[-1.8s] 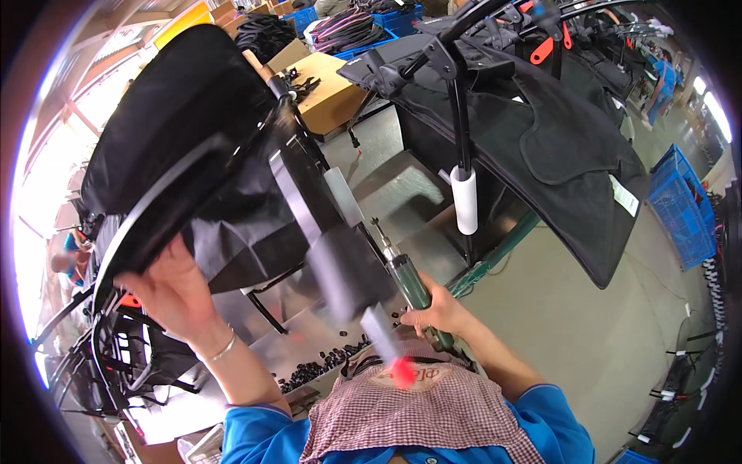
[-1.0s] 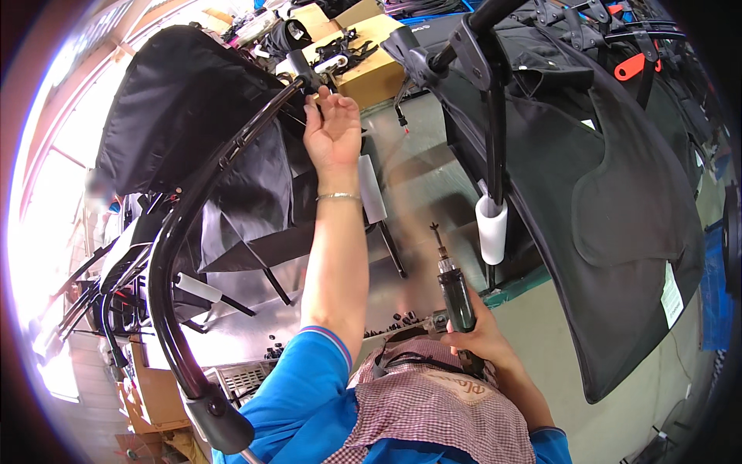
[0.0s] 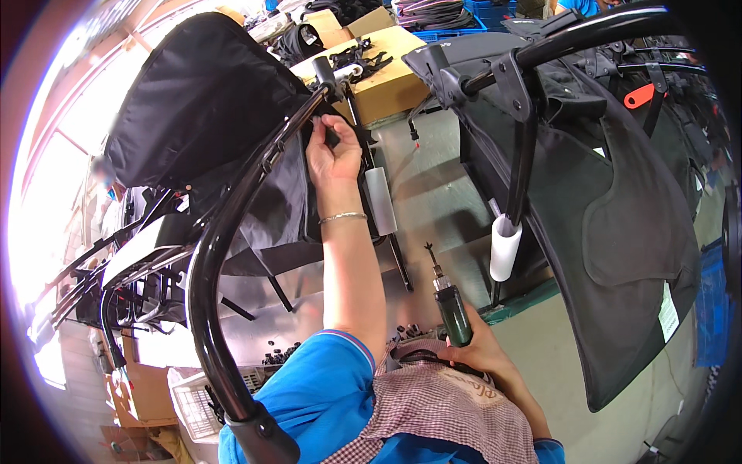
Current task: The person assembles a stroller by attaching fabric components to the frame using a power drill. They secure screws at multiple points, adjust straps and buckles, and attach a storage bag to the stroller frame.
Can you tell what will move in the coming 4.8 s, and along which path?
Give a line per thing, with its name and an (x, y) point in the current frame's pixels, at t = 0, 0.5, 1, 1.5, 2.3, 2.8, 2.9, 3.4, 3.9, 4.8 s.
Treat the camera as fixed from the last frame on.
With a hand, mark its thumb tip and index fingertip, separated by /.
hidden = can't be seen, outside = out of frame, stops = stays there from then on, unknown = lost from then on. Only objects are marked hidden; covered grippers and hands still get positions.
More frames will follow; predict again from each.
green power drill: (452, 313) (443, 316) (435, 314) (432, 309) (457, 312) (411, 260) (399, 240) (369, 202) (359, 186) (375, 216)
black stroller frame with fabric seat: (249, 168) (246, 176) (244, 177) (249, 169) (251, 178) (247, 173) (250, 172) (250, 168) (248, 163) (263, 207)
screw with black plastic clip: (428, 246) (414, 250) (407, 248) (404, 243) (433, 242) (373, 189) (357, 168) hidden hidden hidden
left hand: (312, 118)/(319, 117) (322, 133)/(320, 141) (313, 136)/(310, 136) (322, 125)/(316, 123) (339, 111)/(333, 112) (324, 133)/(321, 128) (322, 131)/(320, 127) (318, 129)/(313, 120) (304, 126)/(305, 119) (336, 178)/(336, 174)
right hand: (439, 354)/(452, 300) (431, 359)/(444, 307) (422, 357)/(435, 304) (420, 351)/(431, 296) (441, 349)/(449, 305) (400, 305)/(409, 250) (386, 286)/(394, 229) (348, 239)/(359, 188) (334, 209)/(349, 183) (337, 193)/(354, 206)

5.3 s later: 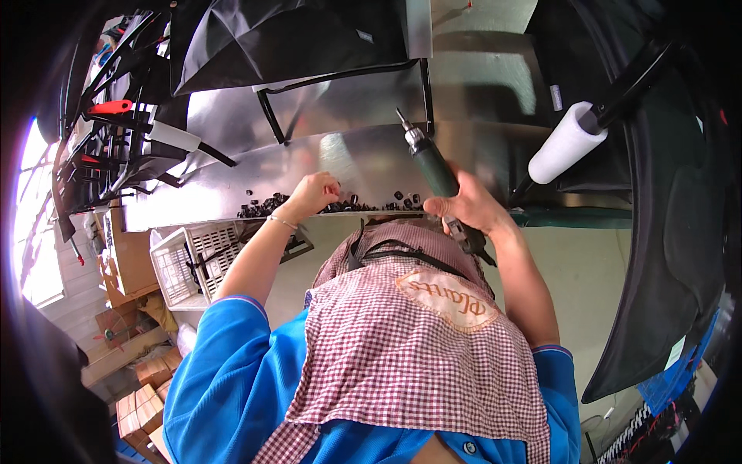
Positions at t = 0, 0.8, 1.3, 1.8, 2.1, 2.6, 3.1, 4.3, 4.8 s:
green power drill: (437, 174) (426, 190) (420, 195) (415, 213) (431, 211) (449, 194) (472, 204) (466, 196) (472, 185)
black stroller frame with fabric seat: (290, 41) (290, 41) (290, 41) (290, 41) (290, 41) (290, 41) outside outside outside
screw with black plastic clip: hidden hidden hidden (351, 145) (368, 134) (417, 103) (455, 115) (444, 117) (447, 103)
left hand: (335, 199)/(336, 193) (304, 200)/(304, 196) (320, 204)/(317, 202) (339, 143)/(346, 144) (357, 128)/(365, 128) (413, 69)/(418, 54) outside outside outside
right hand: (423, 205)/(427, 172) (411, 225)/(419, 184) (405, 237)/(417, 191) (406, 268)/(417, 185) (419, 271)/(429, 183) (423, 246)/(453, 169) (442, 246)/(467, 186) (442, 238)/(469, 180) (446, 226)/(466, 175)

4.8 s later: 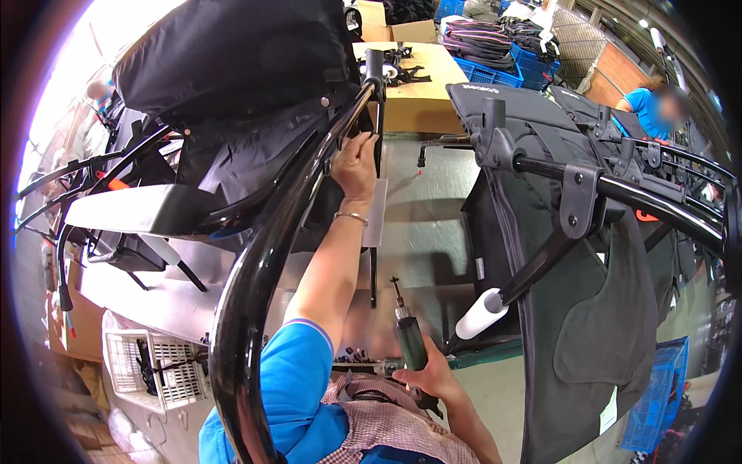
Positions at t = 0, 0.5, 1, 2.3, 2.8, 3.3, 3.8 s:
green power drill: (412, 343) (384, 236) (378, 212) (372, 207) (375, 208) (372, 203) (374, 235)
black stroller frame with fabric seat: (261, 151) (261, 143) (259, 140) (256, 139) (261, 135) stops
screw with black plastic clip: (394, 280) (366, 162) hidden hidden hidden hidden hidden
left hand: (372, 137)/(367, 136) (354, 142)/(353, 136) (348, 142)/(345, 136) (346, 141)/(343, 139) (353, 139)/(348, 136) (348, 141)/(348, 141) (350, 148)/(352, 144)
right hand: (392, 376)/(407, 335) (357, 275)/(381, 222) (350, 241)/(374, 198) (348, 230)/(360, 204) (344, 237)/(373, 193) (340, 215)/(357, 201) (336, 214)/(360, 201)

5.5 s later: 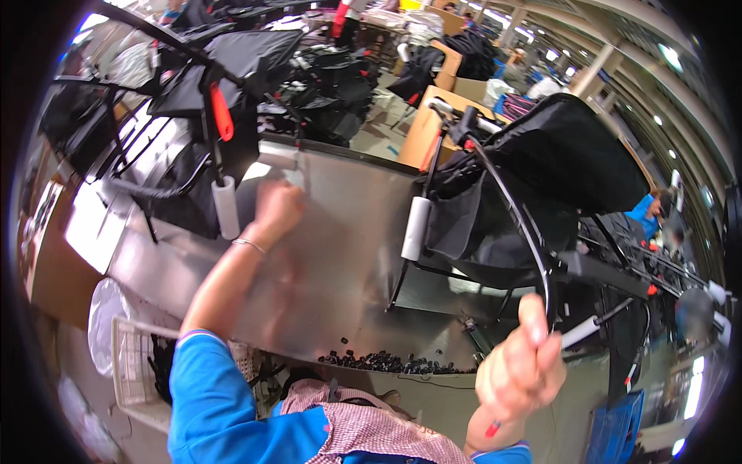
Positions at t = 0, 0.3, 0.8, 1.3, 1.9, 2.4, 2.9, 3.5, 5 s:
green power drill: (475, 336) (475, 336) (475, 336) (475, 336) (475, 336) (475, 336) (512, 303) (433, 337) (433, 337)
black stroller frame with fabric seat: (516, 203) (518, 253) (463, 234) (421, 188) (509, 205) (479, 219) (394, 182) (375, 168) (348, 217)
black stroller frame with fabric seat: (614, 302) (614, 302) (614, 302) (614, 302) (614, 302) (614, 302) (614, 302) (614, 302) (506, 247)
left hand: (303, 213)/(296, 199) (436, 150)/(426, 142) (373, 109)/(367, 110) (465, 294)/(474, 266) (542, 134)/(553, 100) (419, 105)/(411, 126) (275, 144)/(264, 174) (240, 155)/(241, 176) (182, 295)/(184, 281)
right hand: (562, 324)/(539, 334) outside (468, 402)/(466, 405) (450, 302)/(480, 275) (459, 319)/(471, 314) (496, 313)/(507, 307) (513, 301)/(520, 305) (539, 341)/(546, 340) (553, 228)/(532, 249)

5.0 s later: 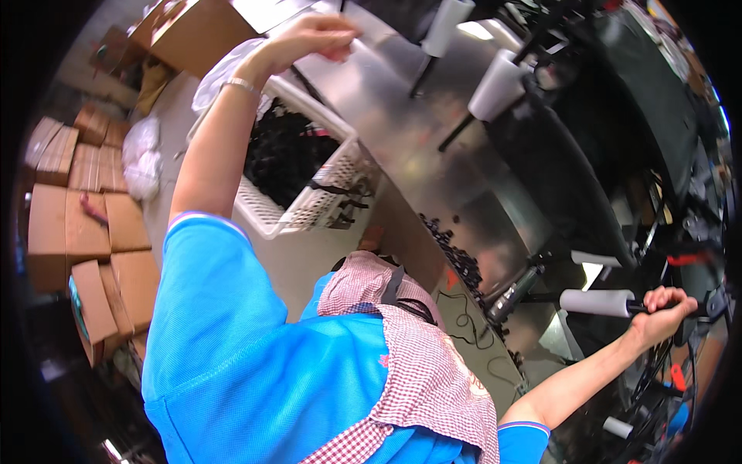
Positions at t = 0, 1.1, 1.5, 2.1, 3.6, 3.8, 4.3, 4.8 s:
green power drill: (512, 295) (509, 255) (494, 272) (494, 280) stops
black stroller frame with fabric seat: (649, 278) (653, 260) stops
black strap with buckle: hidden (267, 147) (286, 108) (397, 136) (388, 220) (391, 222) (452, 254) (430, 215)
left hand: (351, 40)/(360, 37) (270, 153)/(265, 158) (269, 93)/(272, 94) (366, 107)/(380, 112) (411, 211)/(412, 224) (421, 199)/(414, 231) (474, 238)/(462, 262) (302, 148)/(296, 150)
right hand: (695, 304)/(671, 301) (503, 240)/(526, 250) (496, 289)/(512, 267) (405, 184)/(423, 134) (403, 208)/(401, 187) (422, 234)/(423, 241) (463, 275)/(455, 274) (549, 288)/(548, 307)

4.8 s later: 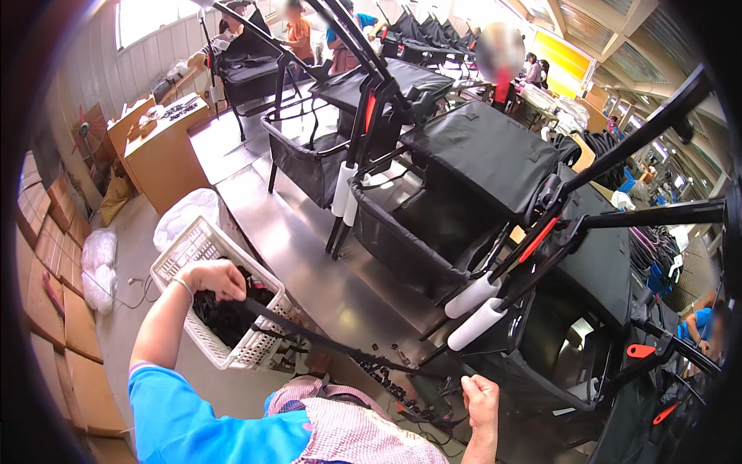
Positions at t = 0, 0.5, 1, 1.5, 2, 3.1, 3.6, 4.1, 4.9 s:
black stroller frame with fabric seat: (458, 197) (458, 197) (458, 197) (458, 197) (461, 182) (462, 166) (453, 139) (451, 141) (443, 148)
black stroller frame with fabric seat: (342, 128) (342, 128) (325, 108) (317, 84) stops
black strap with buckle: (342, 346) (380, 303) (403, 270) (449, 278) (462, 253) (522, 176) (439, 87) (440, 97) (450, 61)
left hand: (247, 301)/(242, 303) (385, 261)/(383, 253) (358, 115)/(351, 111) (411, 85)/(412, 95) (425, 80)/(436, 106) (460, 52)/(467, 55) (441, 53)/(441, 41) (437, 66)/(428, 63) (341, 94)/(333, 104)
right hand: (459, 378)/(463, 392) (386, 315)/(382, 317) (409, 277)/(406, 279) (456, 290)/(450, 294) (469, 266)/(465, 265) (528, 166)/(524, 170) (451, 67)/(454, 64) (439, 70)/(433, 69) (511, 108)/(529, 123)

